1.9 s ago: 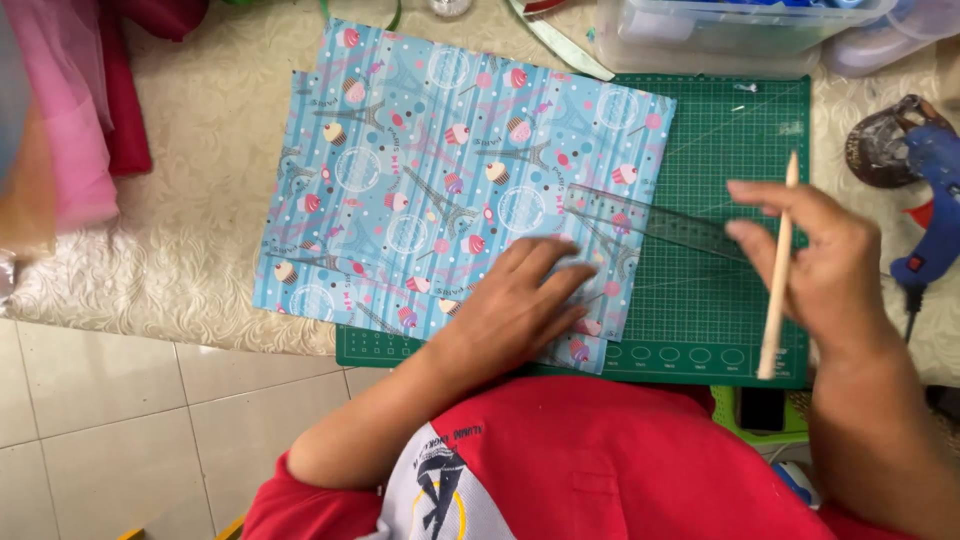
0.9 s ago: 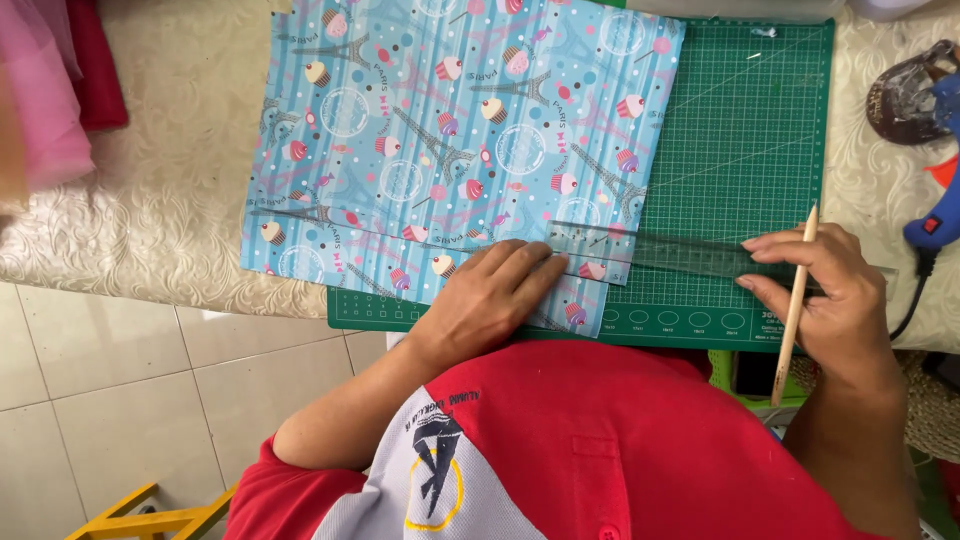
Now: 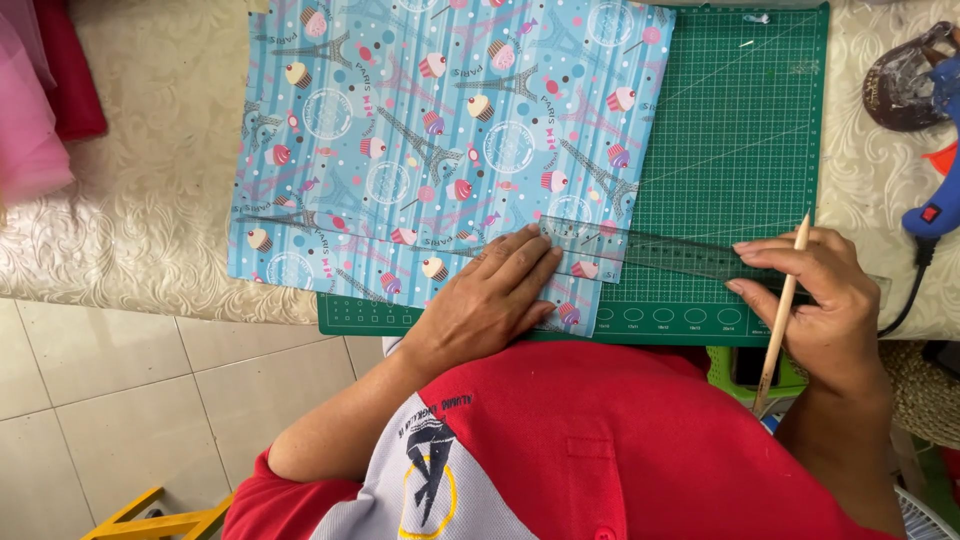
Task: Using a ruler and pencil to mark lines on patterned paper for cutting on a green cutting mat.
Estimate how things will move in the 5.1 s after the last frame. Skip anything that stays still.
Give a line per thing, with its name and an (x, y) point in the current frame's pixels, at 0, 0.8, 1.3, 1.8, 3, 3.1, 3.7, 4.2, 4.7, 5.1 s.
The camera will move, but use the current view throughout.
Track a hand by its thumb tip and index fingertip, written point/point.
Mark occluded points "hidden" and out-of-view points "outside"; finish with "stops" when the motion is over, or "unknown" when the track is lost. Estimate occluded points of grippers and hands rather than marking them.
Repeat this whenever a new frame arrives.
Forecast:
clear plastic ruler: (711, 262) (712, 262) (712, 262) (712, 262) (698, 267) (704, 261) (713, 119) (726, 137) (725, 130) (730, 128)
wooden pencil: (782, 316) (871, 295) (612, 123) (594, 147) (793, 331) (789, 320) (781, 182) (788, 201) stops
blue patterned paper sheet: (446, 116) (446, 116) (446, 116) (446, 116) (446, 116) (441, 131) (447, 127) (437, 189) stops
left hand: (552, 306)/(559, 251) (573, 300)/(560, 254) (590, 314)/(563, 254) (588, 314)/(560, 255) (504, 253)/(507, 260) (505, 250)/(505, 265) (519, 267)/(531, 258) (548, 282)/(555, 257) (600, 197)/(586, 114) (598, 192)/(593, 117)
right hand: (726, 280)/(748, 258) (764, 221)/(732, 183) (539, 185)/(536, 203) (534, 192)/(536, 211) (718, 288)/(731, 261) (719, 276)/(731, 255) (722, 140)/(734, 118) (734, 154)/(746, 135) (740, 146)/(748, 130) (740, 145)/(752, 127)

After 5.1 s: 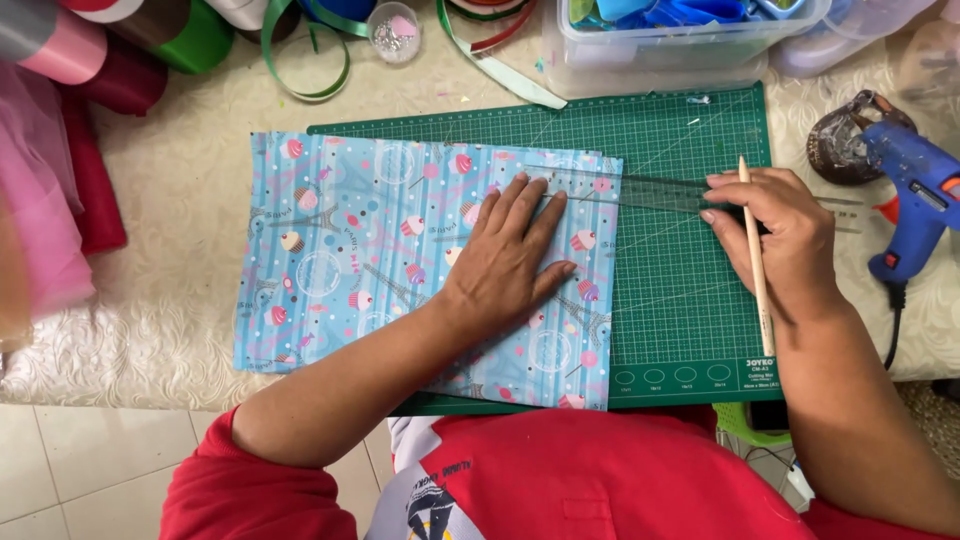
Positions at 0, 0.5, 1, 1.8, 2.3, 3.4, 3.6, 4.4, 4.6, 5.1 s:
clear plastic ruler: (690, 198) (697, 202) (699, 198) (701, 201) (701, 201) (701, 201) (701, 201) (563, 227) (514, 231) (511, 228)
wooden pencil: (756, 256) (759, 257) (762, 254) (803, 173) (599, 78) (696, 106) (701, 213) (587, 249) (554, 246) (624, 130)
blue patterned paper sheet: (429, 270) (429, 270) (429, 270) (429, 270) (429, 270) (429, 270) (432, 269) (449, 241) stops
left hand: (575, 266)/(562, 199) (573, 265)/(567, 198) (573, 265)/(568, 198) (601, 287)/(566, 196) (618, 285)/(566, 191) (608, 268)/(569, 203) (512, 208)/(510, 149) (457, 121)/(457, 103) (448, 119)/(447, 90) (552, 263)/(495, 133)
right hand: (701, 213)/(709, 198) (702, 210)/(715, 194) (703, 209)/(716, 191) (697, 146)/(682, 117) (536, 133)/(540, 150) (605, 91)/(591, 87) (705, 211)/(702, 166) (574, 237)/(579, 195) (544, 217)/(546, 193) unknown

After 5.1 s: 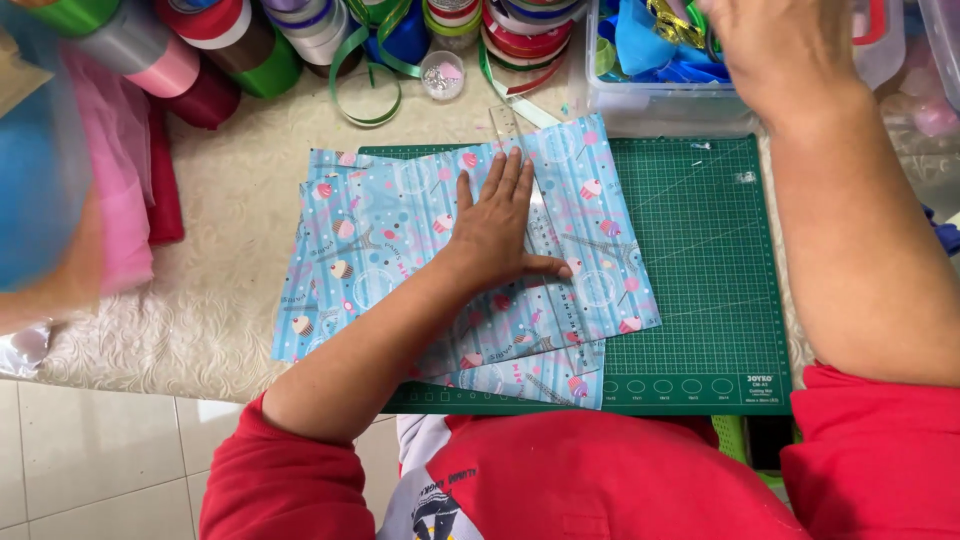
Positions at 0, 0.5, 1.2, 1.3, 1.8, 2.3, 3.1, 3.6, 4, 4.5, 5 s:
wooden pencil: (645, 160) (724, 42) hidden hidden hidden hidden hidden hidden hidden hidden hidden
left hand: (573, 276)/(528, 160) (551, 286)/(522, 163) (567, 281)/(528, 165) (567, 280)/(529, 165) (558, 284)/(530, 163) stops

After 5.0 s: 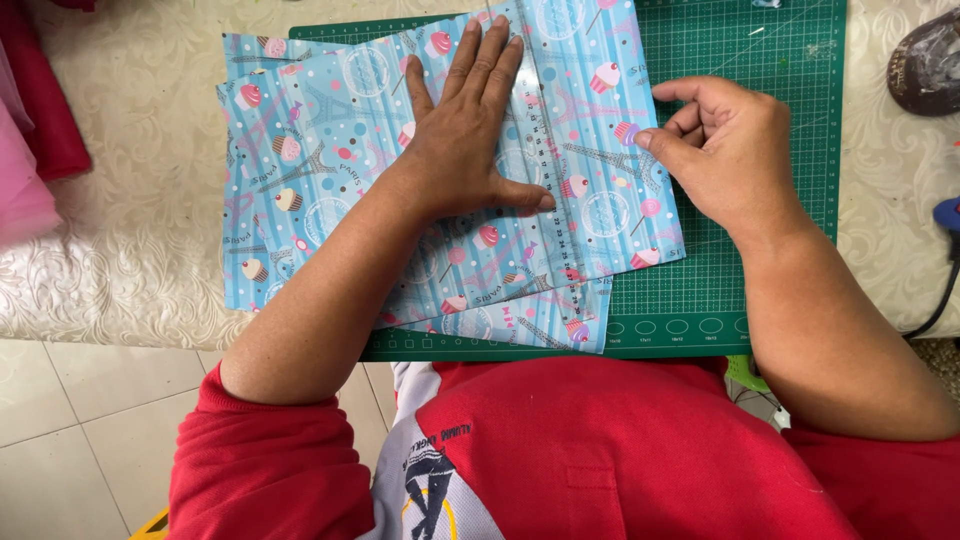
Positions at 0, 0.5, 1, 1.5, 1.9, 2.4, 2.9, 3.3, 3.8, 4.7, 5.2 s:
left hand: (553, 203)/(515, 40) (553, 205)/(515, 39) (554, 208)/(517, 36) (553, 209)/(516, 36) (553, 208)/(515, 36) (551, 209)/(514, 35) (553, 208)/(516, 36) (556, 207)/(518, 36) (555, 206)/(518, 35) (556, 209)/(518, 37) (483, 126)/outside
right hand: (633, 133)/(652, 95) (634, 133)/(652, 93) (644, 129)/(658, 82) (641, 135)/(646, 79) (616, 127)/(609, 90) (643, 46)/(594, 60) (551, 91)/(532, 90) (535, 11)/(515, 14) (556, 56)/(541, 61) (637, 300)/(596, 289) (640, 224)/(664, 179)

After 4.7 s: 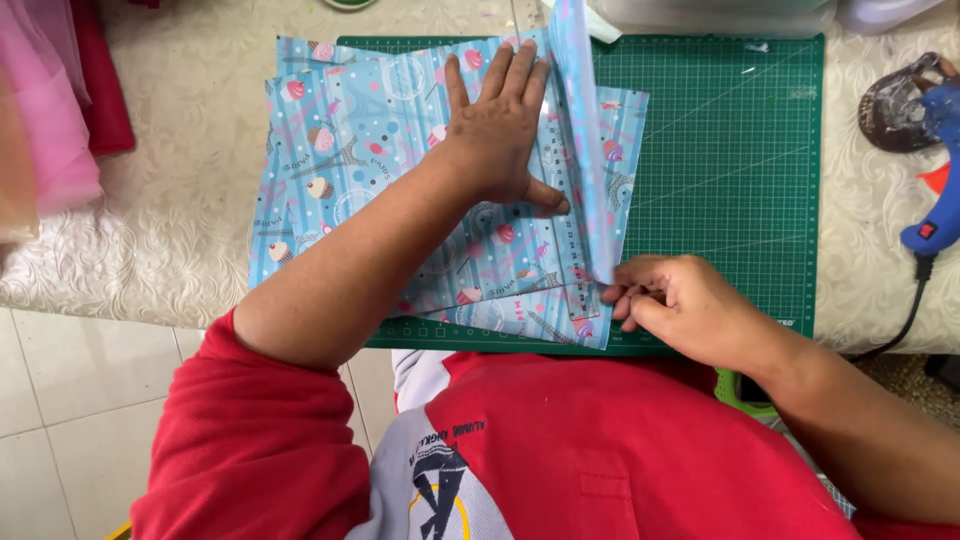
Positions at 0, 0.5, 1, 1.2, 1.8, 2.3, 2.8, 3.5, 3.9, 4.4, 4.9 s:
clear plastic ruler: (558, 153) (553, 157) (581, 148) (612, 151) (697, 85) (681, 89) (687, 86) (699, 88) (690, 80) (699, 117) (583, 168)
blue patterned paper sheet: (471, 174) (471, 170) (468, 176) (468, 192) (203, 97) (274, 152) stops
blue patterned paper sheet: (531, 315) (531, 315) (531, 315) (531, 315) (531, 315) (461, 206) (460, 202) (507, 175) (508, 174) (515, 158) (507, 166)
left hand: (566, 216)/(541, 62) (504, 138)/outside (484, 130)/(458, 24) (462, 99)/(449, 42) (278, 50)/outside (581, 313)/(563, 304) (586, 330)/(598, 315) (610, 277)/(602, 254) (598, 292)/(596, 276) (600, 286)/(597, 271) (580, 158)/(549, 68)
right hand: (639, 302)/(601, 292) (647, 226)/(671, 184) (664, 267)/(659, 237) (706, 257)/(702, 237) (737, 254)/(733, 219) (738, 247)/(732, 212) (745, 240)/(729, 210) (748, 216)/(730, 187) (743, 210)/(726, 180) (741, 215)/(727, 178) (599, 342)/(611, 260)

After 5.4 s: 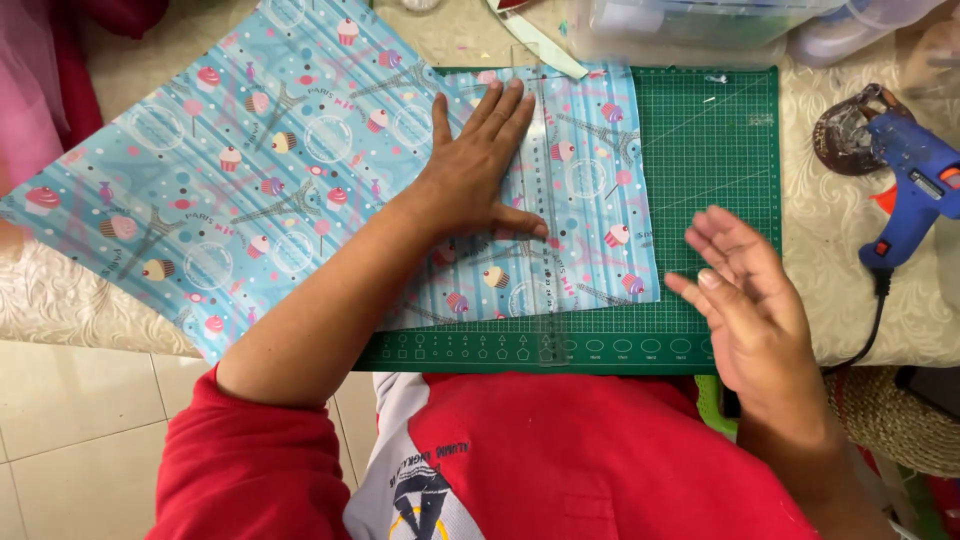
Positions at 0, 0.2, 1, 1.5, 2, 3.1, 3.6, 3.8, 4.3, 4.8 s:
right hand: (704, 277)/(707, 216) (688, 272)/(689, 212) (630, 286)/(659, 229) (635, 281)/(661, 233) (635, 279)/(657, 235) (633, 276)/(650, 235) stops

